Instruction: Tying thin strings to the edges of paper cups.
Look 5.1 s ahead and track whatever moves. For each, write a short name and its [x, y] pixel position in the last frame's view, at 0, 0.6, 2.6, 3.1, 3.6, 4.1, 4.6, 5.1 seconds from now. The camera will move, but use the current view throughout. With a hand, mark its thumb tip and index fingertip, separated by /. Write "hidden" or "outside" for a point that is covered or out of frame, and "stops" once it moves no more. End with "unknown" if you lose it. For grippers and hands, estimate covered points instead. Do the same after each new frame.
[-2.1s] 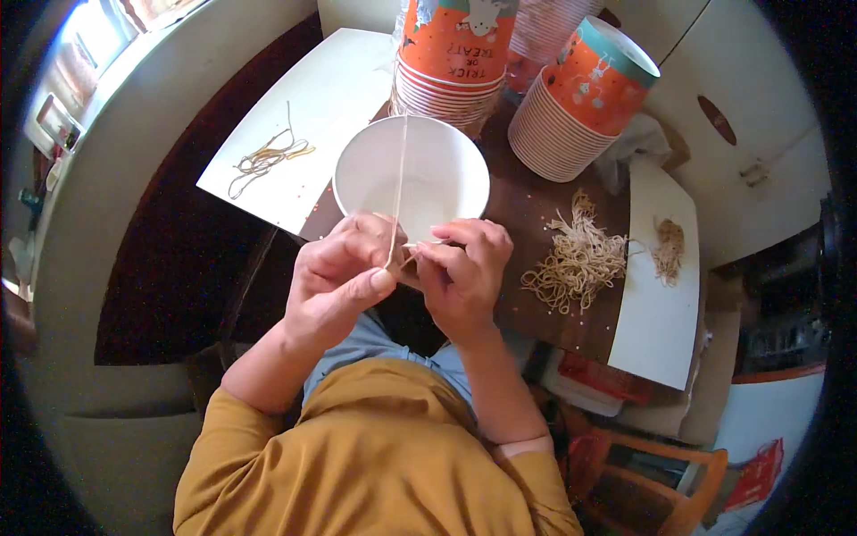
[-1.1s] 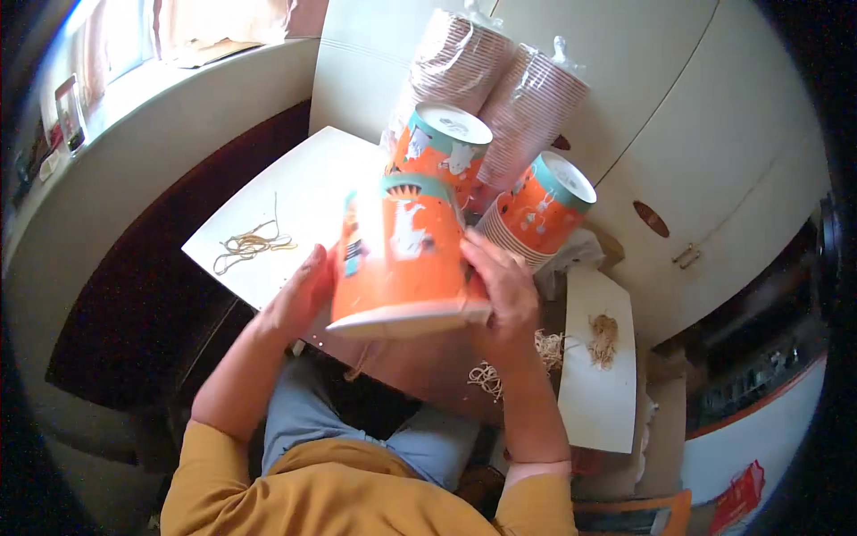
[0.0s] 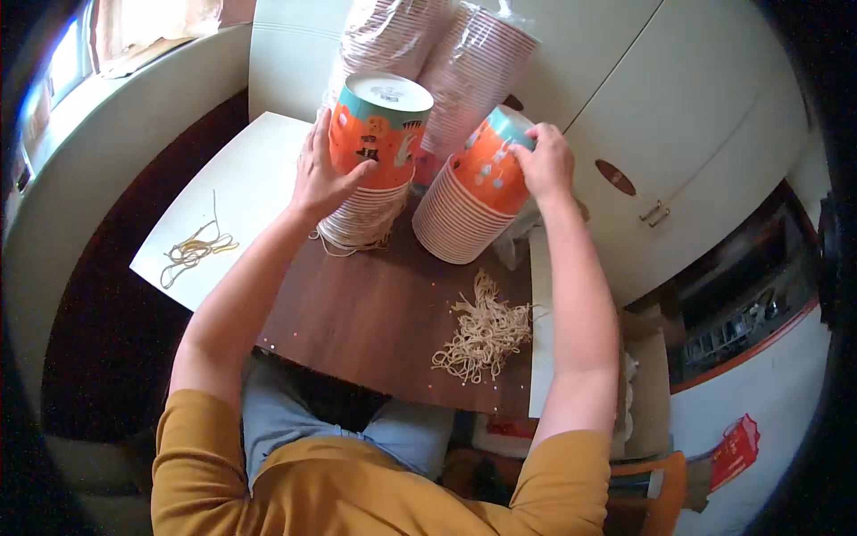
orange Halloween paper cup: [378, 133] [362, 148] stops
orange Halloween paper cup: [499, 161] [484, 182] [361, 297] [361, 297] [361, 297] [361, 297] [364, 298] [379, 320]
thin beige string: hidden hidden [511, 239] [467, 276] [401, 330] [387, 357] [419, 326] [396, 267]
left hand: [370, 170]/[326, 114] [367, 213]/[362, 181] [486, 170]/[488, 166] [450, 287]/[443, 276] [389, 308]/[384, 336] [383, 358]/[381, 358] [318, 296]/[303, 261] [323, 295]/[326, 282]
right hand: [512, 147]/[530, 135] [585, 234]/[570, 220] [489, 297]/[488, 292] [473, 283]/[445, 243] [416, 331]/[420, 324] [399, 357]/[400, 348] [395, 282]/[398, 278] [400, 275]/[401, 275]

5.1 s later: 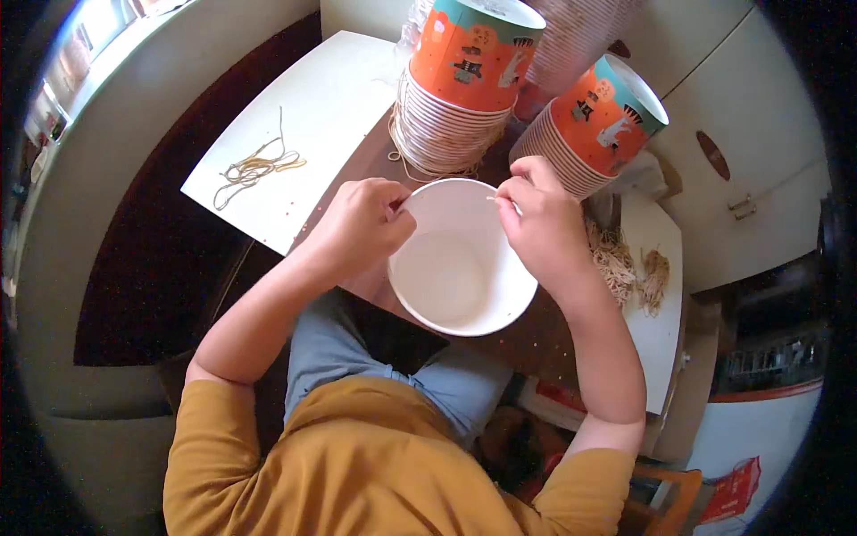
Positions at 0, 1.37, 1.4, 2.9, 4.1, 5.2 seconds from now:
orange Halloween paper cup: [463, 257] [477, 266] [477, 266] [465, 211] [447, 225] [387, 176]
thin beige string: [493, 200] [539, 251] [539, 251] [429, 256] [411, 285] [383, 251]
left hand: [403, 222]/[407, 207] [416, 213]/[427, 211] [416, 213]/[427, 212] [420, 278]/[431, 256] [396, 297]/[399, 294] [370, 261]/[366, 244]
right hand: [497, 210]/[498, 209] [434, 209]/[434, 220] [434, 210]/[433, 221] [425, 296]/[431, 274] [428, 296]/[422, 284] [402, 262]/[406, 249]

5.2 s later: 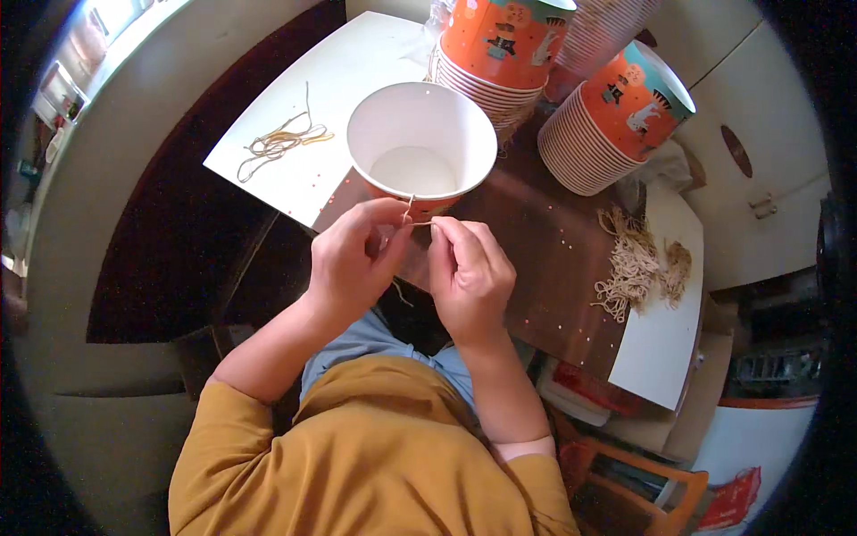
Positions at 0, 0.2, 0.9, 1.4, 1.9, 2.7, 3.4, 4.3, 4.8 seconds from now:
thin beige string: [415, 222] [402, 210] [397, 219] [404, 222] [411, 218] [408, 223] [408, 222] [404, 226] [400, 233]
left hand: [401, 232]/[399, 214] [393, 221]/[389, 209] [385, 226]/[371, 209] [391, 233]/[389, 228] [402, 237]/[400, 223] [402, 248]/[395, 232] [400, 245]/[397, 227] [397, 246]/[390, 243] [385, 238]/[385, 238]
right hand: [434, 233]/[439, 221] [407, 228]/[411, 219] [407, 223]/[397, 219] [424, 220]/[412, 217] [426, 222]/[415, 224] [425, 223]/[413, 225] [426, 223]/[413, 227] [418, 227]/[407, 233] [410, 230]/[409, 236]

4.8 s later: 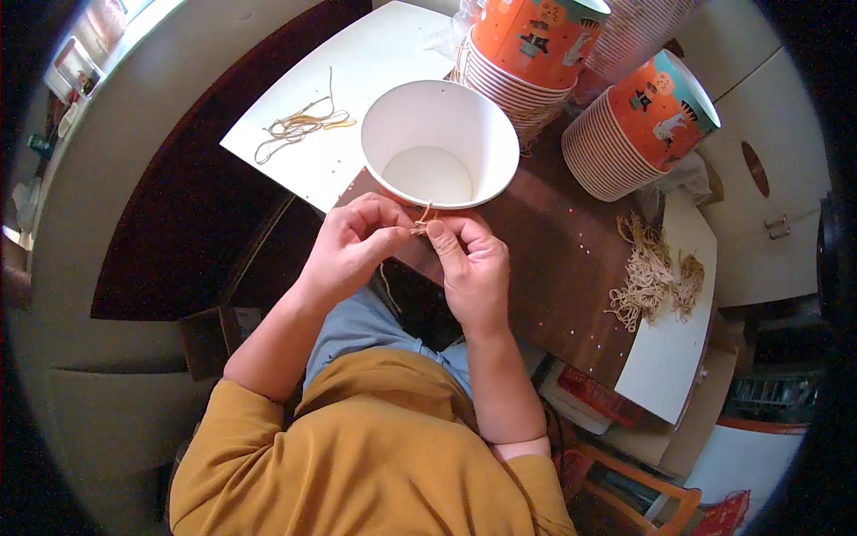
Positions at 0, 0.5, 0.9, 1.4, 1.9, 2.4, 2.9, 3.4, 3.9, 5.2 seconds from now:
orange Halloween paper cup: [439, 147] [440, 145] [443, 145] [443, 145] [441, 147] [445, 145] [436, 148] [436, 144] [433, 145] [462, 178]
thin beige string: [420, 225] [423, 220] [428, 220] [432, 223] [436, 214] [443, 210] [432, 224] [436, 212] [433, 224] [490, 281]
left hand: [406, 229]/[405, 229] [412, 231]/[408, 231] [407, 228]/[406, 224] [420, 237]/[420, 223] [424, 222]/[422, 221] [435, 217]/[440, 214] [423, 223]/[423, 236] [421, 219]/[417, 241] [422, 226]/[421, 245] [437, 336]/[444, 341]
right hand: [431, 223]/[429, 229] [449, 209]/[433, 206] [461, 213]/[445, 207] [444, 218]/[435, 214] [453, 219]/[441, 218] [451, 216]/[441, 218] [464, 207]/[450, 211] [437, 230]/[439, 216] [446, 222]/[450, 220] [538, 233]/[535, 223]

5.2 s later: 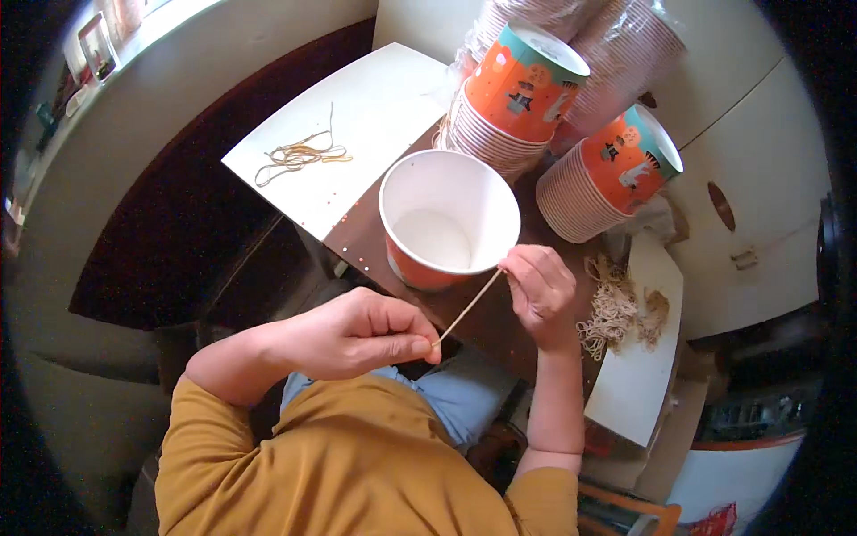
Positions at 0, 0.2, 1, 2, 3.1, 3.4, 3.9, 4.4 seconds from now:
orange Halloween paper cup: [447, 218] [488, 242] [498, 235] stops
thin beige string: [469, 307] [455, 307] [498, 264] [508, 275] [484, 271] [485, 256] [490, 237] [487, 271]
left hand: [426, 349]/[429, 357] [382, 336]/[387, 319] [461, 237]/[453, 260] [453, 177]/[449, 171] [432, 193]/[434, 190] [461, 196]/[450, 221] [451, 221]/[445, 219] [422, 201]/[427, 194]
right hand: [510, 269]/[508, 260] [550, 292]/[552, 279] [558, 255]/[557, 251] [500, 204]/[498, 210] [459, 204]/[458, 216] [473, 209]/[476, 214] [467, 216]/[470, 218] [456, 207]/[457, 218]

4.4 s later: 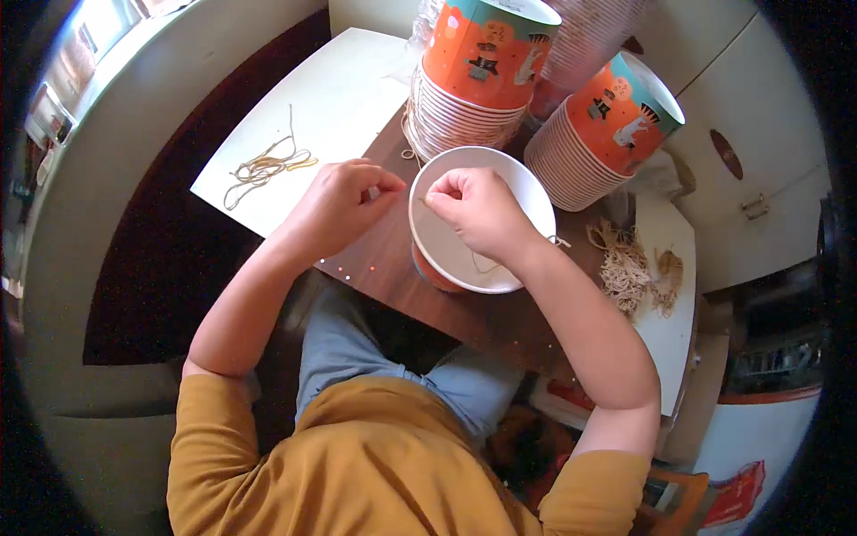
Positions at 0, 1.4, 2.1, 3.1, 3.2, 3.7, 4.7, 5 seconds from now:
orange Halloween paper cup: [481, 222] [482, 225] [465, 236] [462, 244] [461, 244] [450, 257] [394, 207] [384, 201]
thin beige string: [475, 263] [480, 268] [446, 291] [400, 266] [399, 265] [401, 314] [381, 266] [377, 267]
left hand: [389, 198]/[394, 189] [406, 207]/[404, 200] [399, 256]/[408, 263] [396, 284]/[403, 278] [396, 285]/[403, 279] [389, 314]/[383, 305] [376, 287]/[373, 278] [374, 287]/[374, 281]
right hand: [430, 197]/[434, 208] [421, 197]/[427, 204] [449, 318]/[458, 296] [419, 291]/[420, 278] [418, 290]/[421, 278] [413, 333]/[419, 320] [403, 285]/[391, 274] [401, 279]/[388, 275]

